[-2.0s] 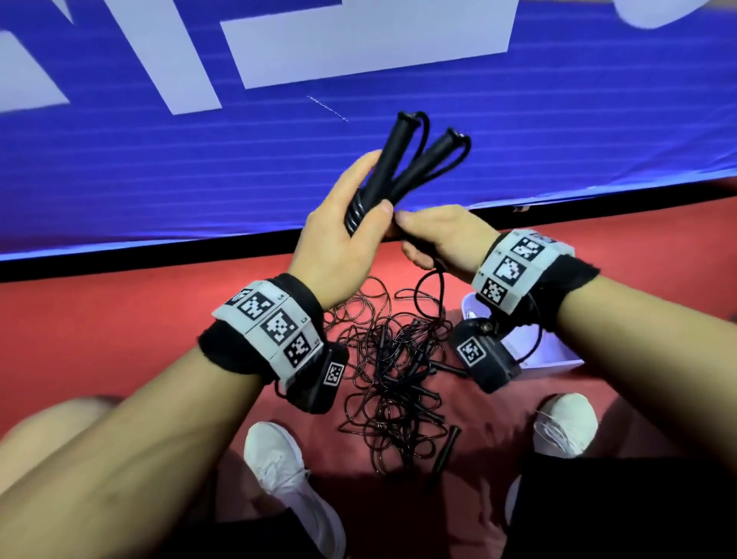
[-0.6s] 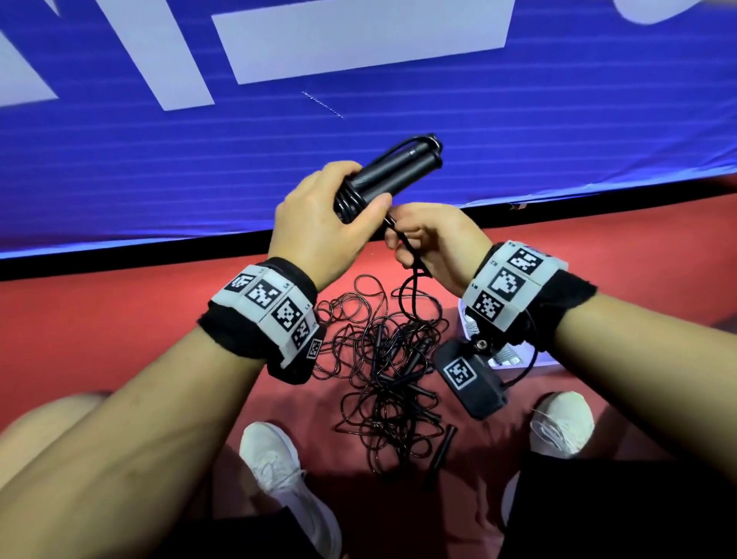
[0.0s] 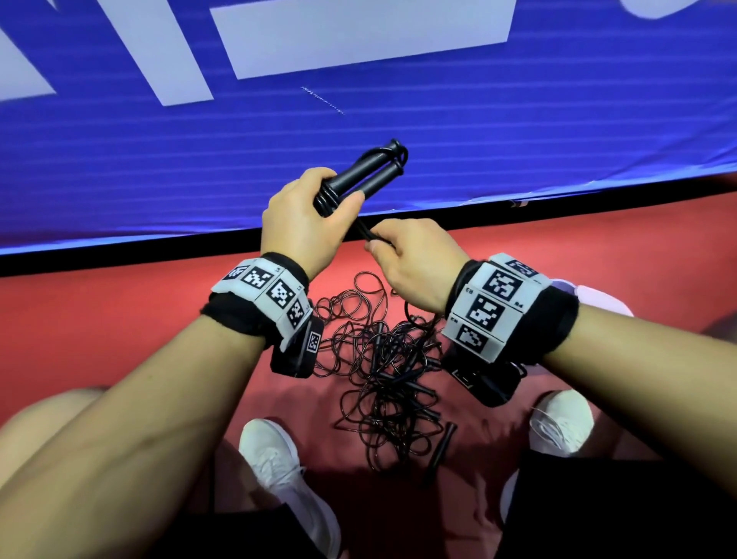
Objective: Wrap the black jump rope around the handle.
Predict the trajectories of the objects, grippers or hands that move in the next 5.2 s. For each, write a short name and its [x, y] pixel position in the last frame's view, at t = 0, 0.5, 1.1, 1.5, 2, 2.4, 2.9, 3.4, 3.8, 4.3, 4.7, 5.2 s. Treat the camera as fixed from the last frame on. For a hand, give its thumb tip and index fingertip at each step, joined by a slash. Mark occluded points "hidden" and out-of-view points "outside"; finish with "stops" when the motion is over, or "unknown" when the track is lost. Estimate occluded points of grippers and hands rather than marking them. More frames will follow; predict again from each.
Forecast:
black jump rope: [341, 192] [343, 205] [398, 243] [410, 242] [375, 193] [366, 197] [357, 181] [321, 143] [332, 190] [391, 238] [401, 248] [388, 210]
left hand: [357, 191]/[340, 180] [357, 210]/[339, 197] [427, 258]/[395, 236] [425, 245]/[406, 236] [367, 184]/[371, 182] [351, 186]/[367, 201] [356, 165]/[360, 171] [316, 128]/[314, 132] [343, 183]/[332, 174] [406, 233]/[391, 226] [421, 259]/[403, 234] [404, 211]/[394, 193]
right hand: [370, 237]/[379, 259] [384, 229]/[393, 235] [394, 202]/[399, 216] [415, 210]/[455, 223] [384, 205]/[380, 249] [388, 230]/[378, 220] [385, 235]/[393, 255] [364, 233]/[357, 244] [365, 244]/[385, 261] [416, 172]/[415, 189] [423, 180]/[428, 192] [407, 229]/[401, 248]

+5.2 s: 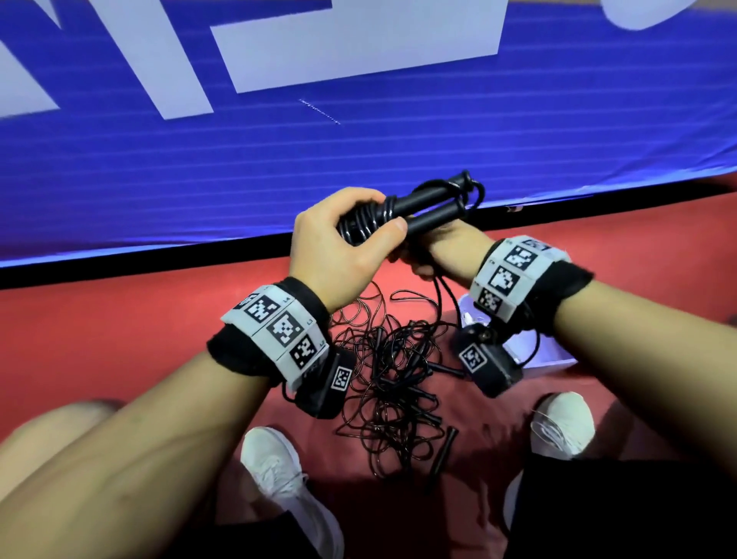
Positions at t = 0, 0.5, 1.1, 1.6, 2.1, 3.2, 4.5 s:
black jump rope: [386, 218] [352, 190] [338, 184] [349, 205] [381, 236] [372, 207] [394, 226]
left hand: [401, 218]/[391, 201] [359, 186]/[356, 177] [347, 179]/[343, 173] [363, 202]/[351, 173] [390, 236]/[385, 220] [381, 195]/[375, 197] [412, 253]/[397, 208]
right hand: [404, 235]/[398, 254] [387, 256]/[393, 266] [377, 244]/[385, 255] [379, 242]/[395, 258] [405, 199]/[407, 213] [389, 218]/[385, 214] [407, 222]/[401, 239]

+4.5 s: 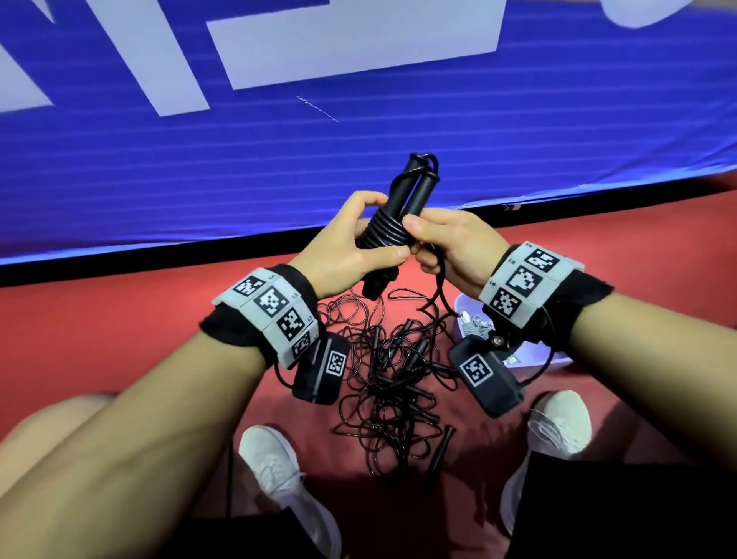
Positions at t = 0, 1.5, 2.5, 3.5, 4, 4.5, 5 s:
black jump rope: [391, 225] [391, 253] [342, 200] [372, 241] [401, 270] [371, 222] [354, 208]
left hand: [409, 252]/[395, 206] [425, 274]/[397, 258] [364, 194]/[350, 197] [390, 247]/[379, 229] [439, 286]/[424, 265] [407, 227]/[396, 209] [389, 208]/[379, 205]
right hand: [404, 221]/[399, 238] [395, 229]/[401, 232] [388, 232]/[395, 253] [411, 210]/[408, 223] [412, 200]/[413, 215] [399, 241]/[401, 248] [397, 237]/[393, 228]

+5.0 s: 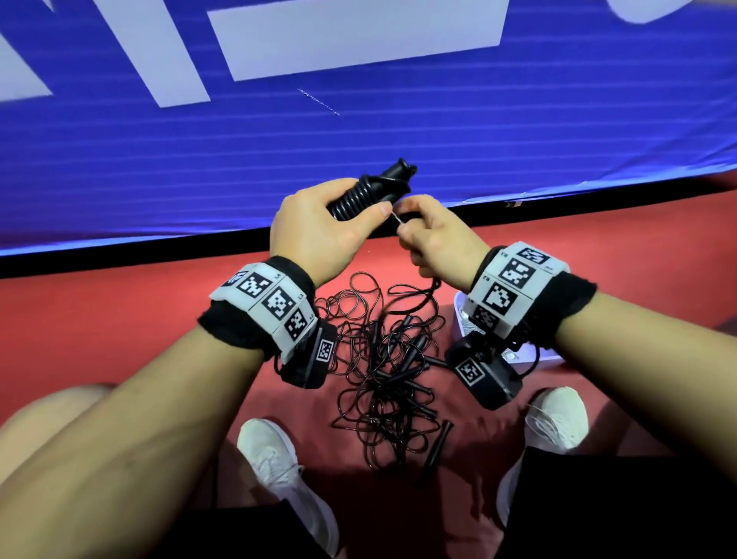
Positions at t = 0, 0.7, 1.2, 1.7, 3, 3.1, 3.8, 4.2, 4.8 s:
black jump rope: [355, 201] [343, 205] [340, 217] [392, 252] [357, 199] [353, 198] [340, 205] [341, 217] [383, 241]
left hand: [389, 200]/[380, 198] [367, 205]/[357, 199] [365, 221]/[347, 219] [431, 266]/[393, 256] [391, 197]/[372, 214] [387, 195]/[368, 212] [367, 203]/[344, 213] [367, 217]/[347, 224] [425, 251]/[386, 254]
right hand: [397, 230]/[393, 221] [389, 225]/[395, 245] [401, 226]/[404, 236] [413, 187]/[413, 208] [405, 215]/[404, 227] [406, 215]/[408, 232] [398, 227]/[396, 245] [401, 229]/[400, 227] [406, 206]/[406, 215]

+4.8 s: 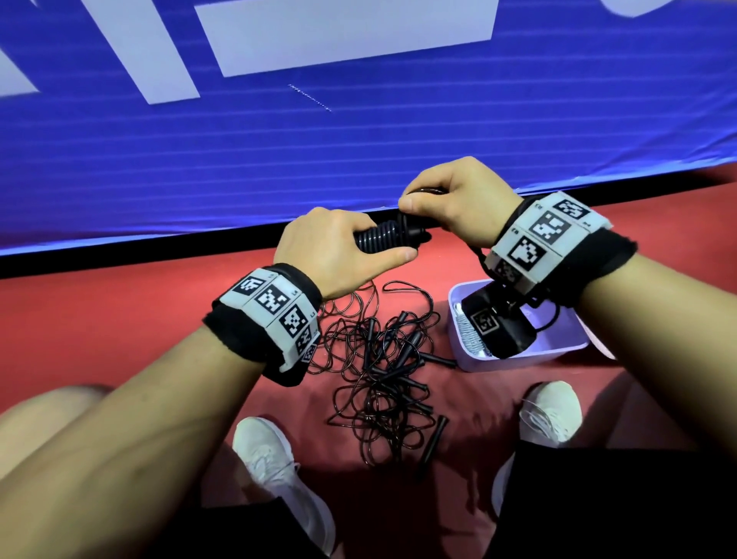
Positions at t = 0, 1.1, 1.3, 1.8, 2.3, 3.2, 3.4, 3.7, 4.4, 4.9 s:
black jump rope: [373, 237] [341, 197] [345, 198] [372, 224] [365, 220] [358, 212] [357, 213] [363, 221] stops
left hand: [415, 247]/[377, 250] [374, 183]/[355, 220] [380, 185]/[358, 205] [388, 228]/[373, 207] [384, 198]/[368, 174] [365, 182]/[356, 168] [370, 187]/[355, 172] [398, 213]/[364, 181] [378, 195]/[374, 183] [377, 197]/[364, 174]
right hand: [396, 202]/[396, 211] [378, 220]/[385, 245] [385, 220]/[397, 244] [400, 214]/[395, 232] [401, 206]/[386, 220] [402, 193]/[402, 212] [412, 216]/[404, 221] [408, 207]/[390, 192] [399, 192]/[403, 201] [402, 200]/[405, 201]

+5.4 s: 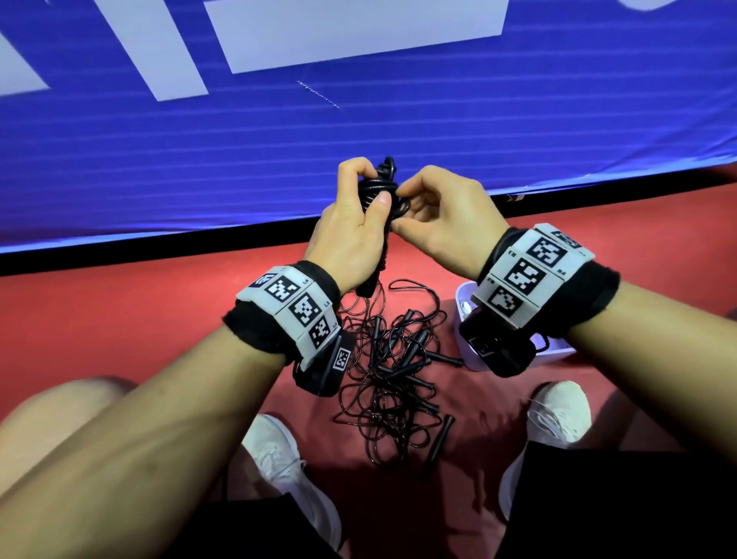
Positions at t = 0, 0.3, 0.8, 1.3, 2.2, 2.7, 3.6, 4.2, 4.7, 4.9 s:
black jump rope: [373, 224] [373, 232] [375, 236] [381, 236] [382, 237] [385, 229] [390, 223] [389, 228] [389, 235] [395, 228]
left hand: [383, 191]/[376, 179] [411, 210]/[385, 189] [405, 218]/[395, 192] [397, 200]/[392, 188] [403, 206]/[409, 194] [402, 199]/[412, 178] [407, 195]/[414, 171] [402, 195]/[419, 176] [403, 207]/[408, 194] [397, 203]/[409, 191]
right hand: [392, 220]/[395, 201] [425, 223]/[404, 191] [400, 209]/[397, 201] [406, 213]/[412, 205] [408, 216]/[420, 213] [413, 203]/[420, 194] [418, 190]/[424, 181] [406, 204]/[419, 192] [405, 212]/[422, 201] [410, 205]/[426, 194]

